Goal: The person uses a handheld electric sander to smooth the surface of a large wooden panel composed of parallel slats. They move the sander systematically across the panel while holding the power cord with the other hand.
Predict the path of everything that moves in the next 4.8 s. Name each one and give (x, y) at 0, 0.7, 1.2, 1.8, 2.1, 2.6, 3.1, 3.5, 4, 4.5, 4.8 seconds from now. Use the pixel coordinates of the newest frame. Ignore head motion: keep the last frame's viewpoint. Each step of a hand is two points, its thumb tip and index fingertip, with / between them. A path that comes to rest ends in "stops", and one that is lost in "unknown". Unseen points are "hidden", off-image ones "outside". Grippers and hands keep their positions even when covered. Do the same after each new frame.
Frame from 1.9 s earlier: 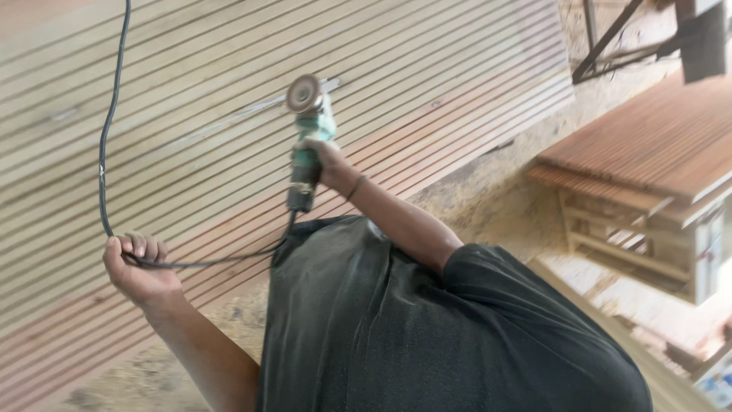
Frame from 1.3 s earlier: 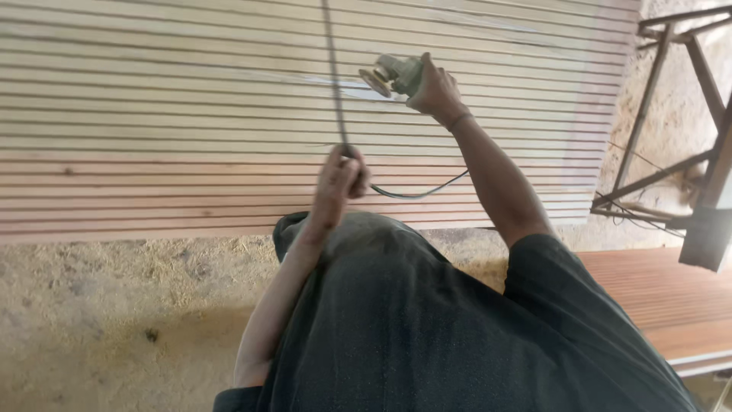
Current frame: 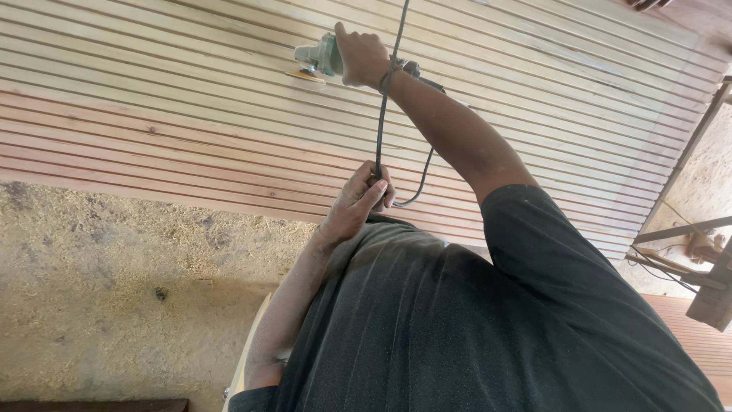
green electric disc sander: (343, 58) (420, 74) (498, 95) (554, 112) (573, 118) (633, 129) (670, 148) (563, 134) (423, 107) (275, 63) (201, 33)
black power cord: (379, 154) (441, 164) (509, 176) (571, 197) (586, 199) (620, 202) (632, 212) (603, 213) (469, 192) (284, 156) (237, 139)
left hand: (383, 180)/(387, 187) (448, 190)/(448, 195) (517, 206)/(521, 199) (574, 228)/(583, 221) (589, 223)/(596, 221) (630, 224)/(634, 231) (656, 236)/(647, 247) (619, 237)/(599, 250) (469, 219)/(468, 235) (282, 181)/(299, 201) (234, 169)/(258, 190)
right hand: (351, 74)/(343, 35) (428, 93)/(425, 47) (503, 113)/(502, 76) (557, 131)/(559, 98) (577, 136)/(578, 102) (632, 149)/(632, 114) (669, 161)/(676, 133) (560, 157)/(576, 119) (428, 124)/(430, 86) (287, 81)/(273, 32) (222, 54)/(198, 0)

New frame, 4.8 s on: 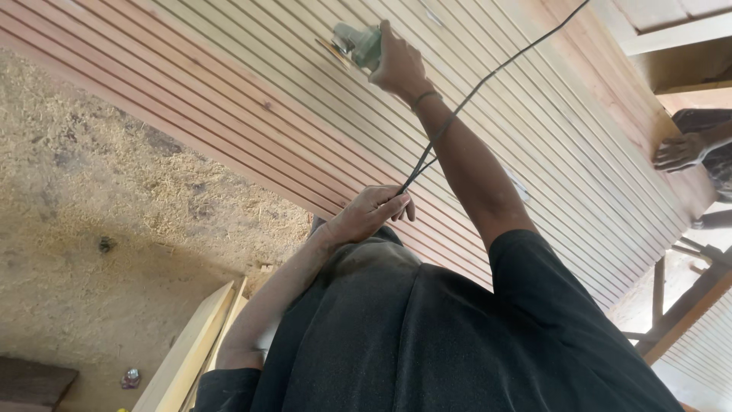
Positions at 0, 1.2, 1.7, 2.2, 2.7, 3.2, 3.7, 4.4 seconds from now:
green electric disc sander: (368, 49) (385, 68) (472, 143) (529, 193) (462, 168) (298, 25) outside outside
black power cord: (415, 171) (410, 171) (488, 250) (517, 279) (475, 258) (318, 136) (183, 16) (197, 26)
left hand: (407, 196)/(406, 218) (407, 189)/(397, 217) (492, 277)/(486, 291) (520, 302)/(516, 308) (475, 284)/(467, 293) (312, 169)/(313, 189) (174, 57)/(203, 77) (188, 69)/(207, 89)
right hand: (375, 74)/(382, 24) (395, 96)/(397, 50) (476, 161)/(483, 123) (533, 208)/(538, 178) (455, 185)/(466, 154) (299, 52)/(302, 4) outside outside

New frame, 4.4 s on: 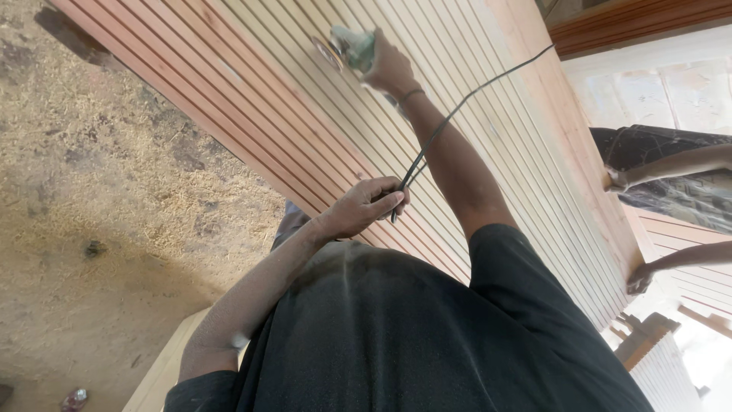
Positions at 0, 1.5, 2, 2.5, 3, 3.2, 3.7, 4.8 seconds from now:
green electric disc sander: (360, 53) (516, 257) (464, 218) (342, 51) outside outside (334, 40) (474, 221)
black power cord: (414, 166) (515, 321) (499, 296) (378, 181) (318, 113) (328, 108) (361, 156) (475, 306)
left hand: (401, 194)/(404, 205) (509, 347)/(512, 344) (492, 319)/(478, 323) (343, 222)/(357, 212) (290, 159)/(311, 149) (303, 160)/(321, 148) (339, 194)/(354, 188) (472, 340)/(474, 329)
right hand: (364, 79)/(373, 30) (518, 270)/(524, 244) (454, 229)/(470, 208) (338, 76)/(352, 32) (290, 10)/outside (289, 11)/outside (341, 72)/(351, 15) (474, 239)/(482, 209)

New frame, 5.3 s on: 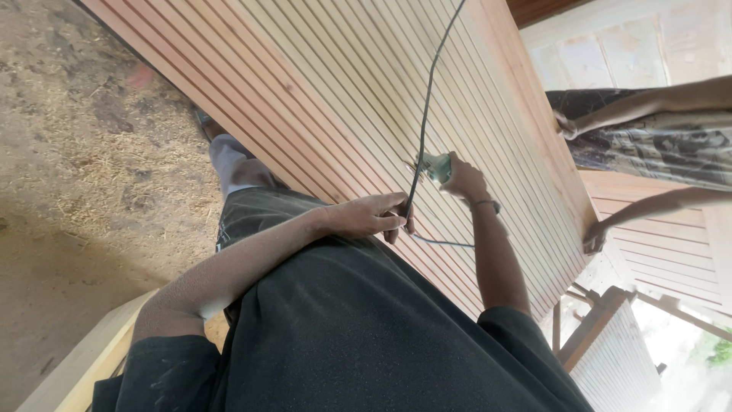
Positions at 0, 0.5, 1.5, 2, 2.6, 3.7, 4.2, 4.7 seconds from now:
green electric disc sander: (441, 169) (306, 21) outside outside (386, 116) (281, 8) outside outside
black power cord: (414, 183) (306, 53) outside (282, 40) (394, 172) (304, 54) outside outside
left hand: (405, 219)/(410, 219) (291, 99)/(299, 106) (184, 12)/(202, 24) (271, 91)/(277, 98) (385, 213)/(388, 212) (279, 101)/(293, 109) (176, 10)/(198, 28) outside/(209, 19)
right hand: (442, 189)/(448, 155) (303, 46)/(313, 6) outside (303, 23)/outside (390, 141)/(396, 103) (276, 28)/outside outside outside

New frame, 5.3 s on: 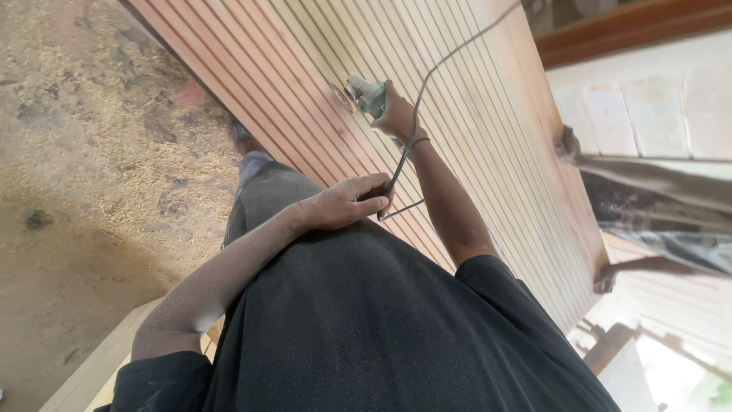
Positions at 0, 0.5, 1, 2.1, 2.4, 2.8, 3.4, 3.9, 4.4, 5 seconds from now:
green electric disc sander: (375, 102) (436, 195) (449, 213) outside outside (315, 34) (400, 160) (453, 226) (434, 215) (300, 28)
black power cord: (401, 162) (446, 240) (443, 232) (309, 57) (301, 49) (347, 104) (432, 217) (461, 262) (446, 227) (329, 108)
left hand: (390, 200)/(389, 204) (439, 278)/(441, 251) (436, 264)/(442, 257) (278, 108)/(298, 87) (270, 95)/(291, 73) (324, 147)/(338, 138) (424, 249)/(423, 246) (456, 296)/(463, 279) (436, 262)/(436, 259) (311, 150)/(314, 154)
right hand: (373, 126)/(387, 82) (438, 215)/(447, 182) (444, 232)/(456, 204) outside outside (316, 65)/(328, 18) (398, 184)/(410, 148) (455, 247)/(459, 216) (432, 230)/(443, 207) (300, 54)/(308, 10)

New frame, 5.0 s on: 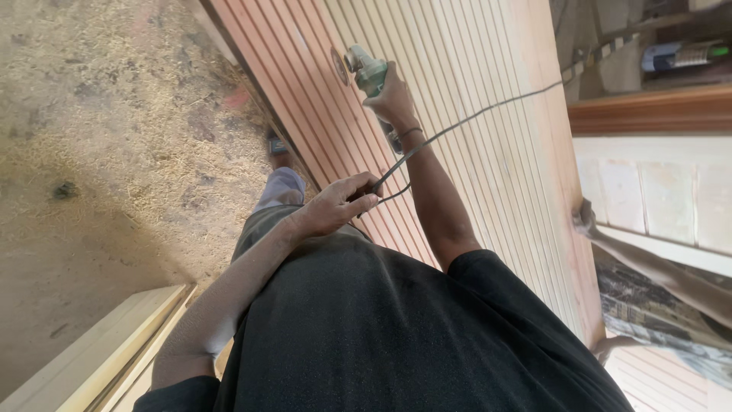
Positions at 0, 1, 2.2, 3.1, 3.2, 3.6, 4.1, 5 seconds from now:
green electric disc sander: (372, 78) (375, 94) (468, 297) (359, 72) (349, 52) (340, 33) (359, 81) (425, 231)
black power cord: (399, 164) (416, 166) (473, 311) (405, 155) (402, 149) (397, 138) (417, 165) (465, 293)
left hand: (376, 198)/(376, 200) (393, 207)/(392, 206) (462, 343)/(478, 325) (378, 188)/(380, 195) (375, 185)/(375, 193) (375, 167)/(375, 178) (399, 198)/(397, 203) (451, 324)/(445, 320)
right hand: (366, 100)/(382, 64) (371, 118)/(388, 80) (469, 318)/(474, 291) (350, 91)/(365, 61) (341, 71)/(356, 37) (333, 57)/(348, 24) (359, 105)/(369, 70) (422, 251)/(435, 223)

